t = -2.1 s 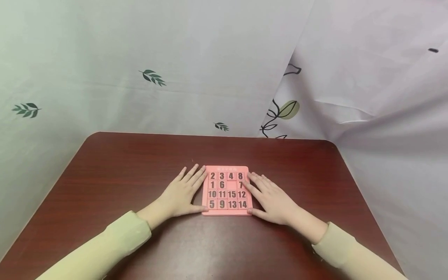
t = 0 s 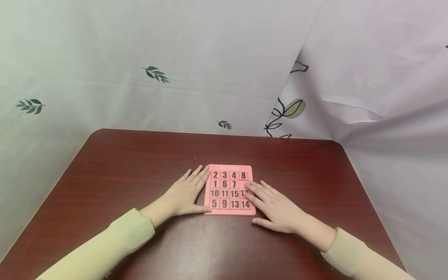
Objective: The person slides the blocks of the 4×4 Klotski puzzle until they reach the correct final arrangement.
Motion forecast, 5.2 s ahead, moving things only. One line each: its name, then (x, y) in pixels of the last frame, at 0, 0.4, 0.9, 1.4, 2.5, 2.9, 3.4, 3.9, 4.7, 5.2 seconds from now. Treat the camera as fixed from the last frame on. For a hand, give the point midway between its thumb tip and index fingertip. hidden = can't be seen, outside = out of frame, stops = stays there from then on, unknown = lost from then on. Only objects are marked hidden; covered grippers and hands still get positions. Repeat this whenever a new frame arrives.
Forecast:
pink tile number 12: (244, 194) (243, 185) (243, 184) (242, 184) hidden hidden hidden hidden hidden hidden
pink tile number 11: (225, 194) (225, 194) (225, 194) (225, 194) (225, 193) (234, 193) hidden hidden hidden hidden
pink tile number 10: (215, 194) (215, 194) (215, 194) (215, 194) (215, 194) (215, 194) (215, 194) (219, 193) (225, 194) (225, 194)
right hand: (244, 208) (242, 196) (234, 202) (238, 205) (224, 205) (234, 204) (224, 204) (220, 207) (221, 198) (216, 197)

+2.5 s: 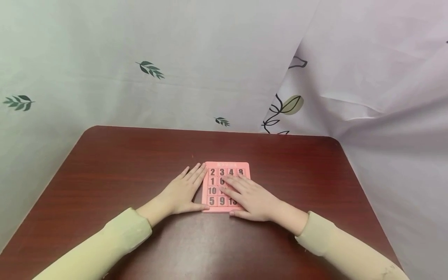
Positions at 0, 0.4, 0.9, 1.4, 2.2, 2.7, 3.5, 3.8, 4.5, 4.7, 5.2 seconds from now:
pink tile number 11: (223, 191) (232, 191) hidden hidden hidden hidden hidden hidden hidden hidden (233, 191)
pink tile number 10: (212, 191) (212, 191) (212, 191) (216, 191) (222, 192) stops
pink tile number 1: (213, 181) (213, 181) (213, 181) (213, 181) (213, 181) (212, 183) (212, 192) stops
pink tile number 2: (213, 172) (213, 172) (213, 172) (213, 172) (213, 172) (213, 172) (213, 172) (212, 173) (212, 182) stops
right hand: (221, 203) (231, 202) (221, 202) (217, 206) (218, 196) (213, 196) (214, 198) (213, 184) (213, 194) (214, 190) (215, 184)

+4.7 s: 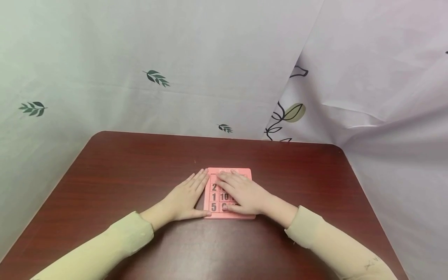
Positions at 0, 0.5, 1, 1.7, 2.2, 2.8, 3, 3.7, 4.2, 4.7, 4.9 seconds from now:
pink tile number 3: hidden (224, 177) (220, 178) (215, 178) stops
pink tile number 4: hidden hidden hidden (233, 178) (224, 178) stops
pink tile number 8: hidden hidden hidden hidden hidden (243, 178) (237, 179) (233, 178) stops

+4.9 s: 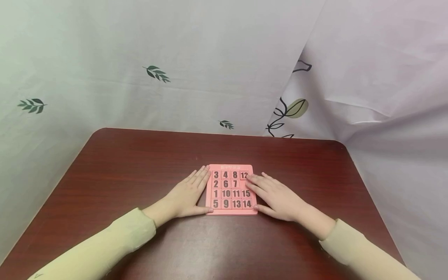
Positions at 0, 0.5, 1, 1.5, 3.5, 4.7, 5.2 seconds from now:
pink tile number 15: (246, 194) (246, 193) (246, 193) (245, 185) stops
pink tile number 9: (226, 204) (226, 204) (226, 204) (226, 204) (226, 204) (227, 204) (237, 204)
right hand: (247, 197) (248, 204) (247, 205) (245, 198) (243, 221) (227, 222) (237, 223)

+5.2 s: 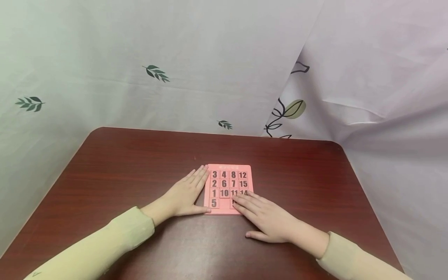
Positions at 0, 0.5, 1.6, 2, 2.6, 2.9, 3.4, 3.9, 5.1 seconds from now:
pink tile number 1: (214, 194) (214, 194) (214, 194) (214, 195) (213, 204) stops
pink tile number 2: (214, 184) (214, 184) (214, 184) (214, 184) (214, 184) (214, 184) (214, 184) (214, 192) (214, 194)
pink tile number 5: (214, 204) (214, 204) (224, 204) stops
right hand: (235, 222) (217, 219) (221, 209) (216, 209) (217, 216) (219, 199) (218, 196) (217, 207) (216, 189)

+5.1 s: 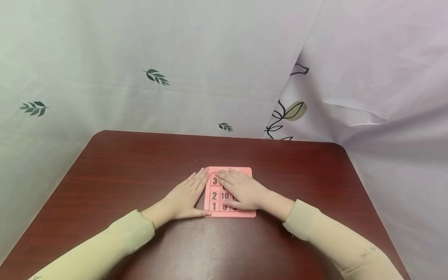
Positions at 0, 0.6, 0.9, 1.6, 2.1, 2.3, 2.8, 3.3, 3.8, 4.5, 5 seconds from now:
pink tile number 4: (224, 177) (224, 177) (224, 177) (217, 177) stops
right hand: (216, 191) (220, 192) (226, 188) (219, 188) (220, 186) (228, 186) (226, 188) (232, 186) (240, 189) (232, 189) (243, 197)

